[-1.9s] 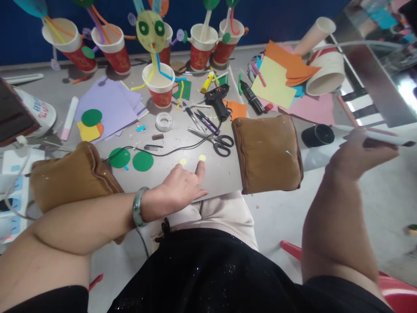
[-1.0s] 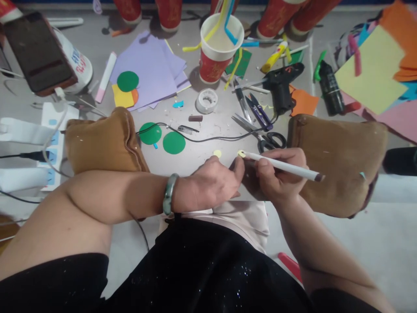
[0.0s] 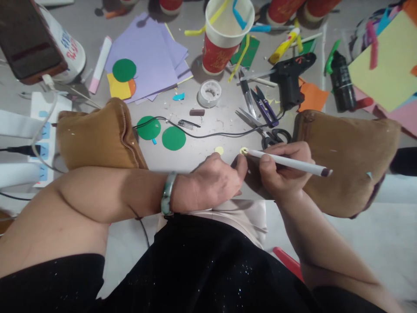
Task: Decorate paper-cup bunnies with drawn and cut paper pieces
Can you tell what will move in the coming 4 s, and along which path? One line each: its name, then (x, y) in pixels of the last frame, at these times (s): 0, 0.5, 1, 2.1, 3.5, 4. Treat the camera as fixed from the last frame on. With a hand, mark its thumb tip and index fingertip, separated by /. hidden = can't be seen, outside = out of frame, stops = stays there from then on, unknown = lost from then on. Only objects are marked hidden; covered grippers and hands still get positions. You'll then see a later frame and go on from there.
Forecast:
left hand: (237, 186)/(241, 155) (233, 181)/(240, 156) stops

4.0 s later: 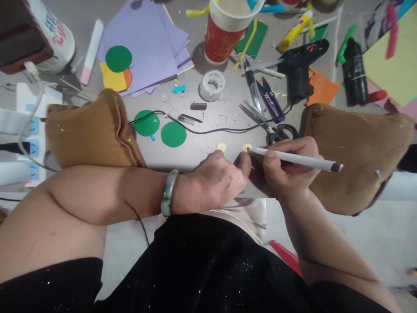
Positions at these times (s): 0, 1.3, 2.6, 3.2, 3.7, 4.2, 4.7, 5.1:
left hand: (234, 177)/(244, 154) (234, 177)/(245, 154) (241, 175)/(241, 158) (248, 184)/(242, 160) (246, 182)/(244, 160) (244, 182)/(244, 158) (244, 182)/(246, 158) (240, 182)/(244, 159)

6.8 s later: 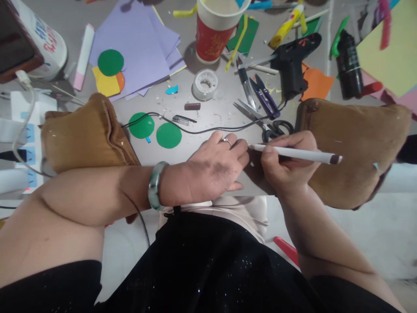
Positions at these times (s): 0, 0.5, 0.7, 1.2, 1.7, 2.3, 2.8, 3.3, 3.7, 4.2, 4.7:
white marker with brown end: (296, 153) (299, 154) (298, 154) (296, 155) (297, 155) (298, 154) (297, 153) (297, 154) (297, 154) (298, 154) (323, 156)
right hand: (259, 147)/(268, 148) (261, 148)/(271, 148) (261, 147)/(269, 148) (260, 147)/(266, 149) (258, 148)/(267, 150) (262, 147)/(271, 149) (262, 147)/(273, 149) (259, 147)/(271, 148) (260, 147)/(271, 150) (260, 147)/(270, 150) (287, 147)/(293, 146)

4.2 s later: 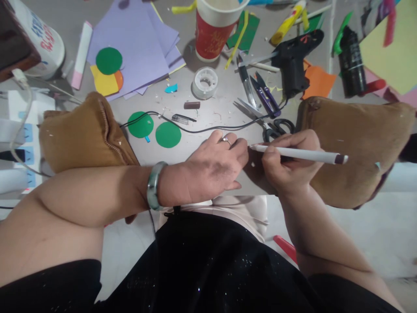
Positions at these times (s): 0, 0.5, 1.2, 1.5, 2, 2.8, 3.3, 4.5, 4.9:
white marker with brown end: (298, 153) (324, 155) (325, 152) (323, 162) (279, 165) (256, 156) stops
left hand: (237, 178)/(240, 154) (238, 178)/(242, 154) (220, 181)/(225, 165) (219, 186)/(234, 162) (213, 187)/(221, 173) (216, 180)/(227, 164) (217, 180)/(226, 166) (222, 184)/(226, 168) (224, 183)/(229, 166)
right hand: (260, 147)/(270, 149) (287, 146)/(293, 145) (286, 141)/(299, 141) (283, 148)/(295, 148) (247, 157)/(253, 155) (228, 149)/(233, 151) stops

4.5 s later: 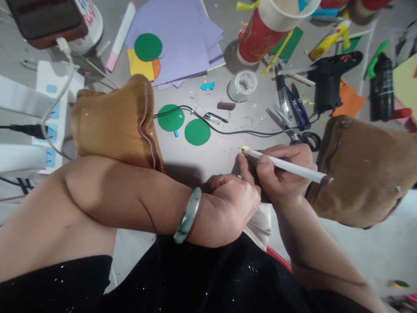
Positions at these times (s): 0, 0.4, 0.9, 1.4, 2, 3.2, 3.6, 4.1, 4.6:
white marker with brown end: (287, 165) (289, 167) (289, 166) (290, 166) (291, 167) (296, 168) stops
left hand: (239, 189)/(243, 173) (243, 189)/(246, 172) (244, 191)/(246, 174) (242, 187)/(250, 173) (243, 189)/(251, 174) (244, 188)/(250, 174) (249, 184)/(248, 178) (246, 187)/(249, 176) (246, 188)/(250, 176)
right hand: (257, 153)/(263, 156) (257, 154)/(262, 156) (257, 155)/(264, 157) (256, 156)/(264, 158) (256, 156)/(265, 158) (260, 155)/(269, 158) stops

